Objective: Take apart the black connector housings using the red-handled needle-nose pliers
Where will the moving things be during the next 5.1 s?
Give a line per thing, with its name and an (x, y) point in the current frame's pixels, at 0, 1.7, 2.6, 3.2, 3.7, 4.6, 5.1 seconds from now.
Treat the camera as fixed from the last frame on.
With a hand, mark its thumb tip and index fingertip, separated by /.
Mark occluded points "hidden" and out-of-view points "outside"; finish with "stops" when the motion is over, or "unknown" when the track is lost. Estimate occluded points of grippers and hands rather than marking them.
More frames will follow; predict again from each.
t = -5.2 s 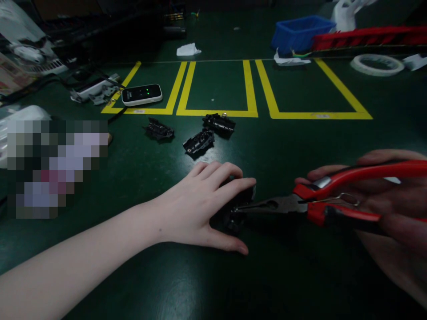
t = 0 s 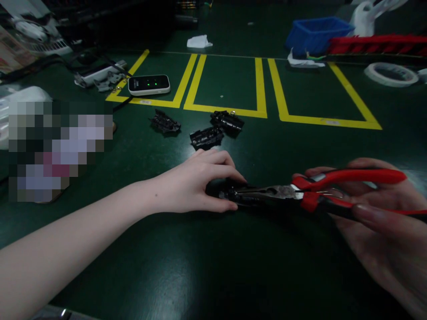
red-handled needle-nose pliers: (314, 193) (319, 190) (349, 182) (376, 195) outside (328, 209) (327, 221)
black connector housing: (232, 193) (233, 194) (243, 193) (245, 195) (253, 203) (254, 216) (254, 216)
left hand: (235, 206)/(246, 186) (231, 200)/(251, 181) (226, 192)/(255, 162) (229, 193)/(251, 162) (237, 197)/(262, 170) unknown
right hand: (338, 193)/(349, 165) (339, 215)/(376, 130) (418, 184)/(381, 143) outside/(422, 156) unknown

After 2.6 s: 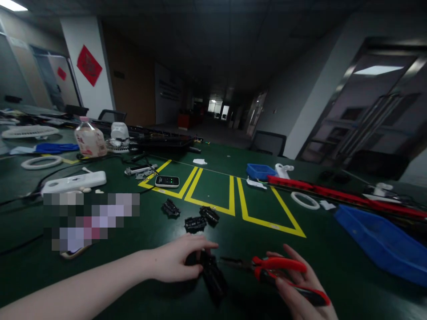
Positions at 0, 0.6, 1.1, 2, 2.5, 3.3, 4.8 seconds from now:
red-handled needle-nose pliers: (268, 269) (267, 273) (279, 270) (250, 282) (249, 290) (270, 274) (271, 281)
black connector housing: (211, 271) (213, 276) (216, 279) (213, 285) (213, 285) (215, 282) (212, 273)
left hand: (200, 270)/(220, 247) (202, 272)/(218, 246) (206, 274)/(222, 252) outside outside outside/(219, 251) (217, 297)/(219, 251)
right hand: (279, 267)/(282, 245) (282, 274)/(285, 254) (276, 278)/(298, 252) (252, 265)/(248, 238) (257, 273)/(245, 243) (265, 287)/(293, 259) (281, 293)/(296, 258)

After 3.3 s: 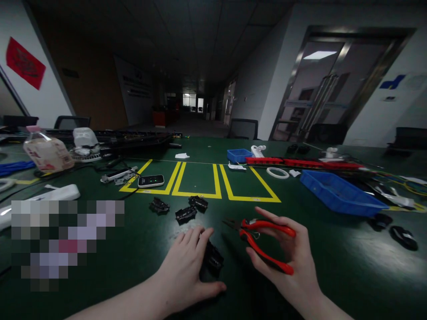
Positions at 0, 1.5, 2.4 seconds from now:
red-handled needle-nose pliers: (254, 235) (255, 239) (254, 245)
left hand: (222, 287)/(212, 231) (215, 268)/(211, 231) (228, 281)/(208, 230)
right hand: (251, 246)/(269, 217) (263, 245)/(271, 216) (269, 249)/(271, 218)

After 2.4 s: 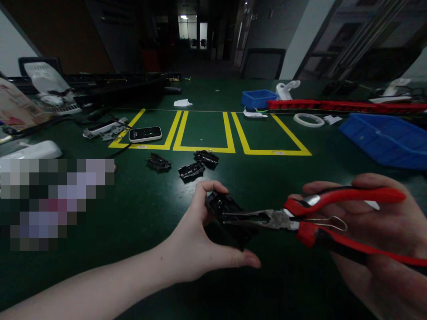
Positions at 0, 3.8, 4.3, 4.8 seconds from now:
red-handled needle-nose pliers: (308, 220) (304, 222) (301, 222) (299, 221)
black connector housing: (230, 219) (233, 246) stops
left hand: (258, 262)/(225, 193) (259, 279)/(267, 242) (260, 280)/(268, 241) (260, 282)/(268, 243)
right hand: (355, 235)/(348, 180) (328, 210)/(322, 183) unknown

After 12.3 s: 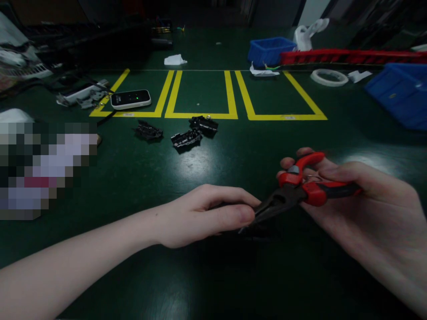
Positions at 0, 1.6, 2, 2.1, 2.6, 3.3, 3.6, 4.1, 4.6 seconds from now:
red-handled needle-nose pliers: hidden hidden hidden hidden (305, 189) (308, 189) (310, 190) (317, 192) (315, 192)
black connector housing: (246, 229) (239, 225) (239, 225) (238, 225) (239, 225) (238, 229) (238, 229) (238, 230) (235, 219)
left hand: (263, 211)/(269, 223) (258, 262)/(274, 222) (257, 260)/(272, 221) (257, 261)/(272, 221) (260, 262)/(273, 219) (258, 267)/(276, 230) (257, 266)/(274, 230) (258, 272)/(276, 228) (263, 235)/(277, 229)

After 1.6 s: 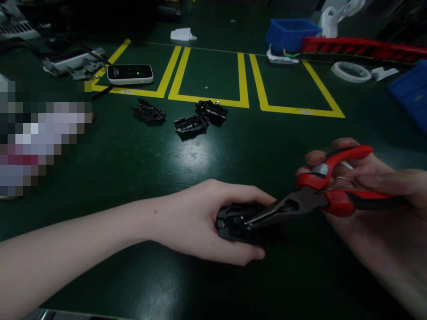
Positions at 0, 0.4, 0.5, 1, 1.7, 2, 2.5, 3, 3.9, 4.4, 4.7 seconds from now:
red-handled needle-nose pliers: hidden hidden hidden (326, 191) (329, 191) (330, 192) (338, 195) (336, 195) (332, 195) (338, 199) (341, 201)
black connector housing: (247, 224) (247, 224) (247, 224) (247, 225) (247, 228) (246, 229) (247, 230) (244, 218) (245, 208) (249, 228) (249, 230)
left hand: (270, 269)/(288, 224) (269, 266)/(285, 223) (269, 268)/(286, 223) (274, 270)/(287, 221) (271, 275)/(291, 234) (269, 274)/(287, 233) (271, 282)/(290, 232) (280, 240)/(292, 233) (276, 227)/(290, 210) (268, 284)/(299, 222) (271, 276)/(290, 222)

